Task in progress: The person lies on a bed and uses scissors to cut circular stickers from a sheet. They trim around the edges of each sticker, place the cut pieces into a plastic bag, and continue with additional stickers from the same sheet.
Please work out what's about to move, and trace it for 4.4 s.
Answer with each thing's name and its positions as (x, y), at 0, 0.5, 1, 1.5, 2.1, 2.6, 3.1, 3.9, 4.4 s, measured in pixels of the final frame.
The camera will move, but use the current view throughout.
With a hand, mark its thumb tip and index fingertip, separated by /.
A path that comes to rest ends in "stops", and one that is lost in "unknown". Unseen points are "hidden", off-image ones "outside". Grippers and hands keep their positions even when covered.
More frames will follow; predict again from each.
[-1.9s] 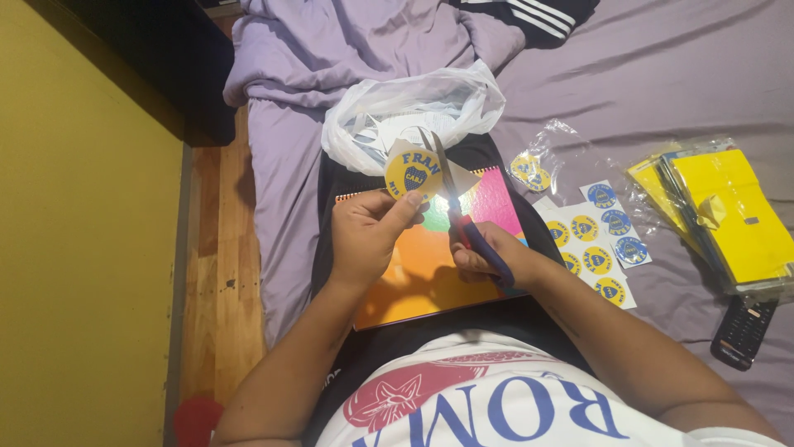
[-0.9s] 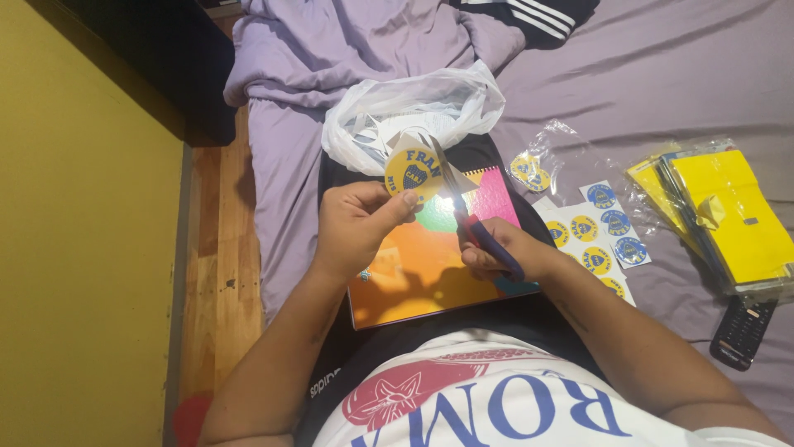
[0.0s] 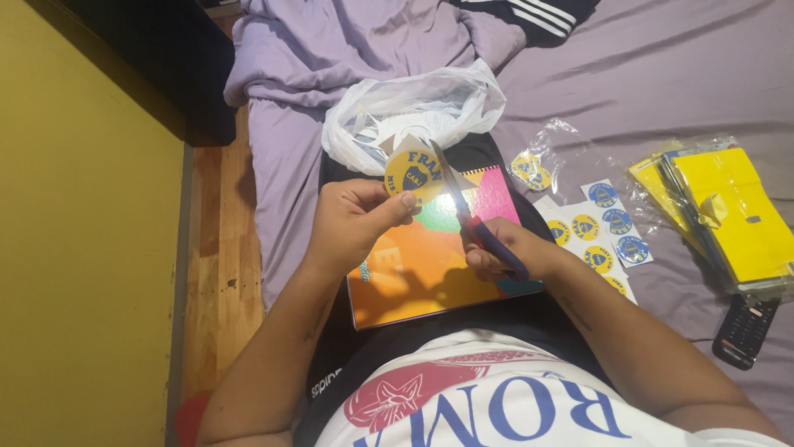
round yellow sticker: (414, 176) (411, 180) (407, 184) (406, 183) (406, 163) (418, 176) stops
left hand: (415, 199)/(415, 202) (408, 203)/(407, 203) (402, 206)/(402, 203) (400, 206)/(400, 202) (419, 191)/(420, 185) (431, 193)/(434, 204) (427, 195)/(430, 203) (420, 195)/(419, 205) (416, 196)/(416, 204)
right hand: (462, 259)/(492, 264) (467, 260)/(496, 265) (470, 261)/(501, 266) (470, 260)/(502, 268) (455, 256)/(483, 267) (449, 255)/(473, 260) (450, 253)/(480, 263) (456, 255)/(494, 264) (458, 256)/(496, 263)

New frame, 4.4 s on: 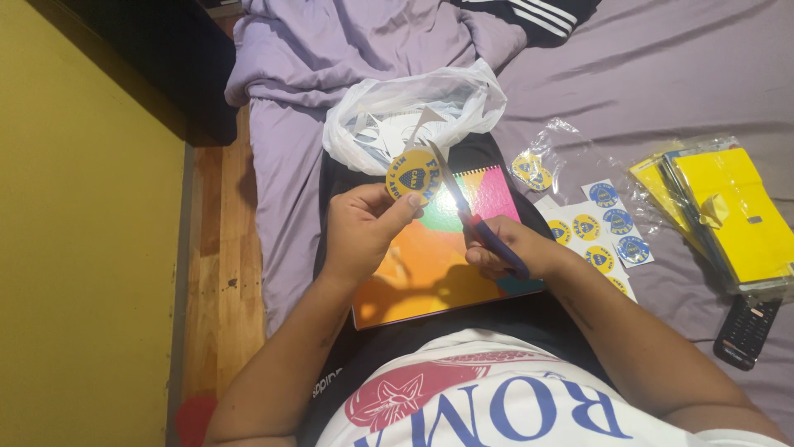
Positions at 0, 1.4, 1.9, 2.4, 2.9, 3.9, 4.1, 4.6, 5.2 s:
left hand: (417, 196)/(417, 203) (411, 193)/(411, 194) (410, 193)/(411, 191) (423, 186)/(424, 195) (431, 196)/(430, 212) (419, 200)/(419, 210) (418, 201)/(418, 210) (416, 199)/(414, 203) (413, 194)/(412, 197)
right hand: (459, 256)/(497, 263) (465, 255)/(503, 266) (465, 256)/(502, 266) (460, 256)/(492, 265) (457, 254)/(479, 264) (459, 256)/(494, 264) stops

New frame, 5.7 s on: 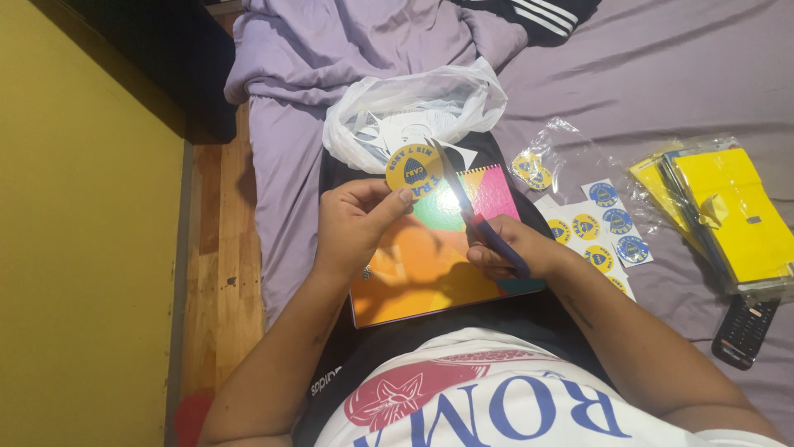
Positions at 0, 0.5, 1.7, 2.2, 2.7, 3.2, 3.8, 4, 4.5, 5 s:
scissors with red and blue handles: (471, 219) (472, 219) (468, 222) (473, 219) (458, 229) (435, 260) (442, 240) stops
round yellow sticker: (413, 171) (411, 168) (405, 175) (388, 179) (368, 171) (371, 172) (376, 186) (375, 186) (374, 185) (391, 192)
white paper offcut: hidden hidden hidden (429, 239) (429, 239) (429, 239) (420, 224) (419, 196) (401, 129) hidden
left hand: (412, 190)/(410, 194) (405, 191)/(405, 191) (396, 192)/(395, 193) (379, 194)/(381, 194) (365, 188)/(368, 193) (373, 187)/(377, 197) (376, 199)/(381, 211) (375, 199)/(381, 209) (374, 199)/(378, 211) (388, 205)/(391, 219)
right hand: (461, 253)/(498, 263) (462, 254)/(499, 263) (467, 258)/(498, 270) (475, 261)/(494, 264) (468, 211)/(471, 225) (445, 242)/(463, 235) (437, 192)/(438, 185) (438, 161)/(438, 155) (432, 108)/(435, 101) (407, 179)/(403, 178)

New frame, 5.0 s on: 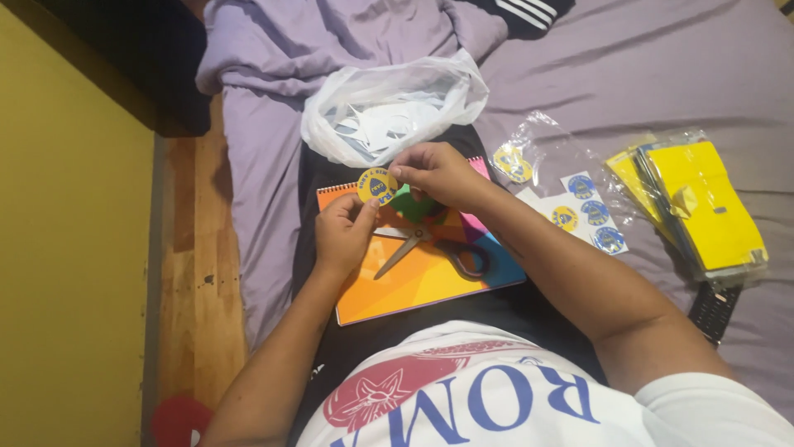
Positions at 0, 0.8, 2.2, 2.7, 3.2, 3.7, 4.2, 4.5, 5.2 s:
round yellow sticker: (377, 186) (641, 231) (612, 222) (626, 216) (623, 232) (612, 238) (598, 246) (587, 231) hidden
clear plastic bag of cut stickers: (556, 153) (556, 153) (566, 162) (566, 162) (564, 163) (566, 166) (562, 173) (559, 176) (580, 177)
left hand: (375, 200)/(377, 214) (386, 204)/(386, 206) (384, 200)/(386, 205) (384, 202)/(387, 203) (386, 204)/(388, 205) (408, 201)/(410, 199) (613, 263)/(614, 244) (593, 243)/(590, 218) (609, 260)/(605, 215)
right hand: (393, 173)/(389, 172) (663, 234)/(661, 230) (629, 228)/(627, 226) (641, 221)/(641, 213) (634, 227)/(627, 222) (628, 211)/(634, 219) (606, 208)/(607, 214) (608, 221)/(609, 231) (649, 217)/(666, 207)

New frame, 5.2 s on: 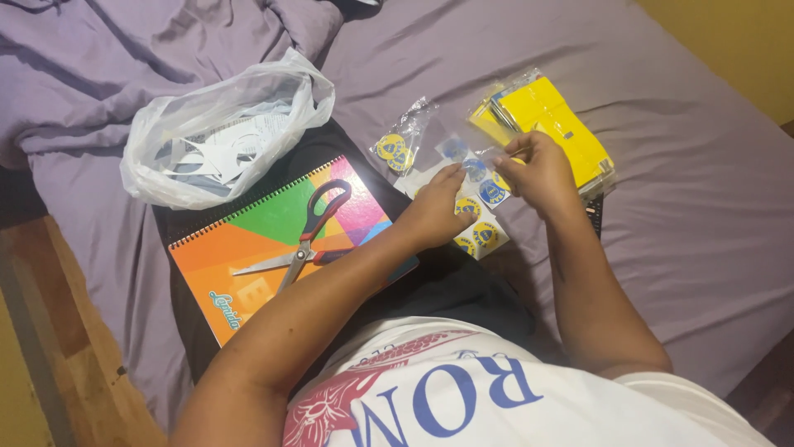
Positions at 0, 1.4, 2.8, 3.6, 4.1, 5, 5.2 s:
clear plastic bag of cut stickers: (428, 144) (423, 110) hidden (362, 120) stops
sheets of yellow stickers: (471, 223) (471, 223) (410, 173) (315, 211) (298, 230) (280, 247) (265, 254)
stadium sticker: hidden hidden hidden (266, 171) (254, 173) (316, 148) (390, 116)
left hand: (476, 213)/(463, 172) (332, 257)/(325, 219) (342, 227)/(338, 199) (303, 210)/(301, 206) (282, 221)/(282, 213) (288, 227)/(291, 206) (270, 240)/(276, 218)
right hand: (496, 163)/(507, 149) (489, 143)/(507, 125) (428, 197)/(428, 176) (392, 178)/(399, 177) (385, 186)/(391, 165) (312, 174)/(329, 160) (380, 130)/(389, 129)

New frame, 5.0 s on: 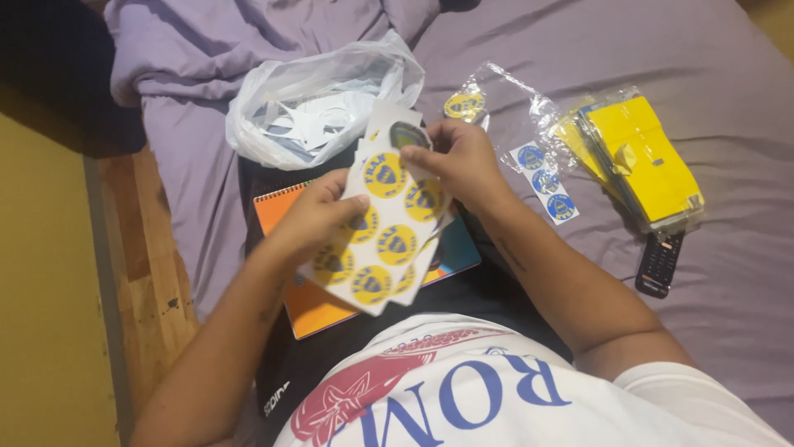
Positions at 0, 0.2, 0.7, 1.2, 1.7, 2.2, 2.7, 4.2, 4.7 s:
clear plastic bag of cut stickers: (507, 108) (507, 108) (507, 113) (514, 106) (500, 119) (514, 103) (521, 104) (480, 146) (480, 146)
sheets of yellow stickers: (378, 223) (356, 228) (364, 239) (383, 246) (383, 246) (383, 246) (367, 238) (332, 242) (340, 248)
stadium sticker: (409, 137) (481, 117) (564, 158) (567, 50) (520, 59) hidden hidden hidden hidden
left hand: (372, 207)/(375, 187) (350, 216)/(356, 196) (347, 218)/(335, 192) (413, 142)/(419, 137) (489, 107)/(489, 120) (501, 103)/(496, 106) (381, 233)/(341, 200) (339, 232)/(324, 212) (339, 236)/(324, 218)
right hand: (401, 161)/(418, 150) (468, 128)/(476, 129) (551, 163)/(561, 168) (559, 60)/(554, 64) (511, 71)/(504, 82) (512, 78)/(544, 83) (591, 145)/(599, 144) (401, 264)/(398, 237) (418, 240)/(413, 233)

